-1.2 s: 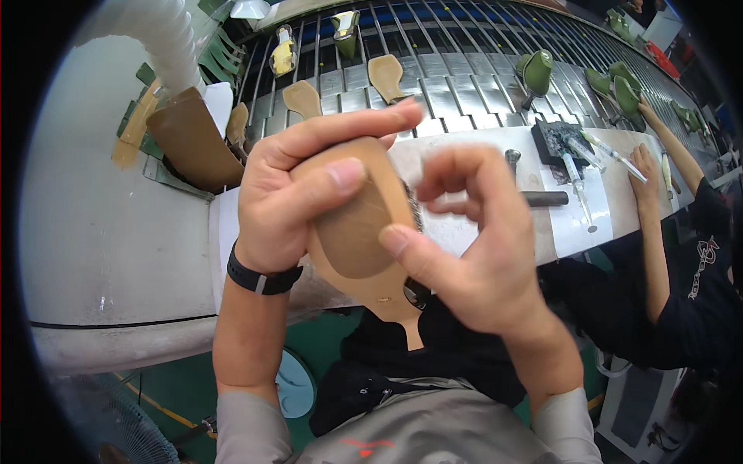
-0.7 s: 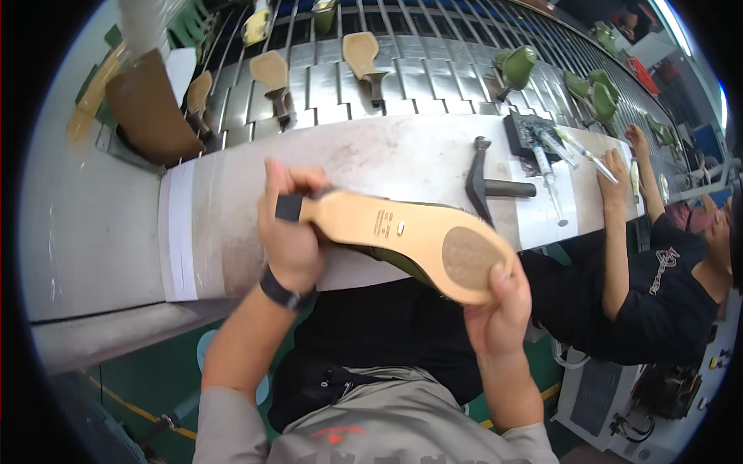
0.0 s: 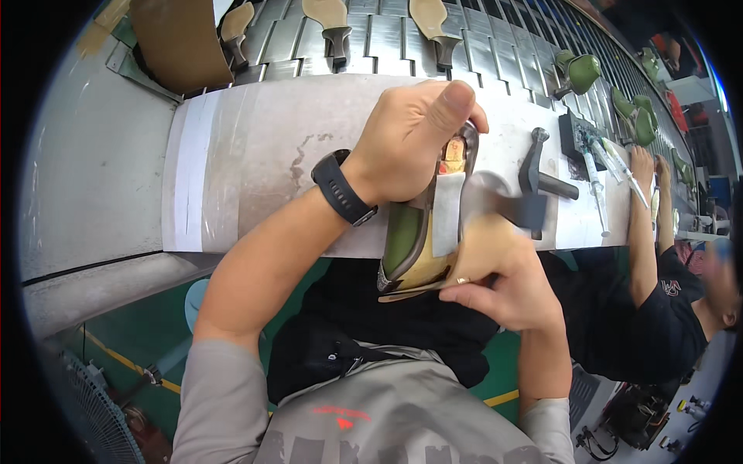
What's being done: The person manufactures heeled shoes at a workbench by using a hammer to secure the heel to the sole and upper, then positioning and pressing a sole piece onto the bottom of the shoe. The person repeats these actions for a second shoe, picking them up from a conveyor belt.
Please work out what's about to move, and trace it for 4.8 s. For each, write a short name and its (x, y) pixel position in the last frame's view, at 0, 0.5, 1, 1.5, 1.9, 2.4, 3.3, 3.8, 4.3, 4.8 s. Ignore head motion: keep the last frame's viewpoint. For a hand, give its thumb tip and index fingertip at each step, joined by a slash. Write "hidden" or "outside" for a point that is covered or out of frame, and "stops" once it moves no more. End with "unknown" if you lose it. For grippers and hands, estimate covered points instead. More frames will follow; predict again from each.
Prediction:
green pointed shoe upper on last: (418, 223) (414, 226) (409, 212) (404, 205) (399, 207) (412, 205) (409, 220) (405, 222) (400, 223) (397, 228)
tan sole with metallic heel: (467, 255) (446, 284) (439, 230) (431, 223) (428, 224) (458, 211) (457, 220) (453, 225) (447, 226) (446, 221)
left hand: (456, 86)/(474, 130) (467, 88)/(477, 136) (426, 73)/(472, 141) (420, 66)/(466, 147) (432, 73)/(465, 150) (477, 101)/(468, 117) (474, 88)/(465, 115) (474, 89)/(463, 113) (469, 89)/(460, 112) (468, 97)/(456, 116)
right hand: (444, 295)/(448, 266) (429, 275)/(444, 257) (467, 207)/(477, 155) (474, 213)/(461, 169) (474, 218)/(459, 166) (476, 155)/(488, 129) (445, 165)/(455, 162) (446, 162)/(436, 169) (438, 171)/(427, 184) (427, 224)/(434, 176)

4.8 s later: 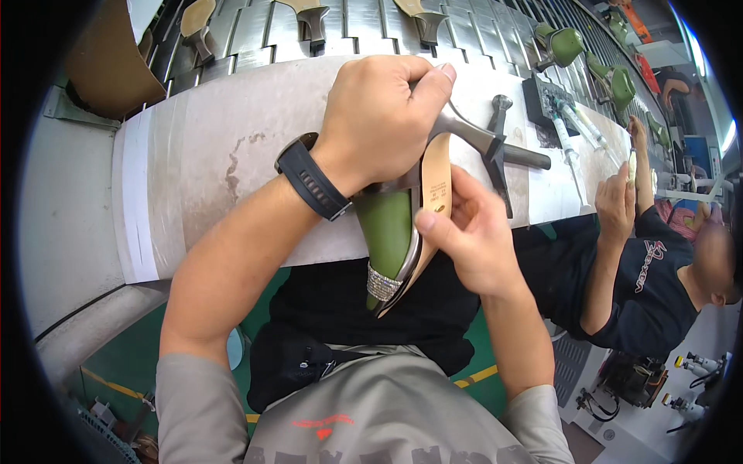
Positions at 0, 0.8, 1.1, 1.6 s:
green pointed shoe upper on last: (385, 211) (350, 185) (349, 182) (333, 178)
tan sole with metallic heel: (435, 200) (345, 234) (343, 233) (345, 248)
left hand: (451, 74)/(436, 93) (343, 279)/(320, 187) (346, 277)/(325, 190) (352, 280)/(350, 201)
right hand: (417, 204)/(417, 155) (393, 225)/(395, 156) (385, 222)/(392, 166) (358, 254)/(364, 176)

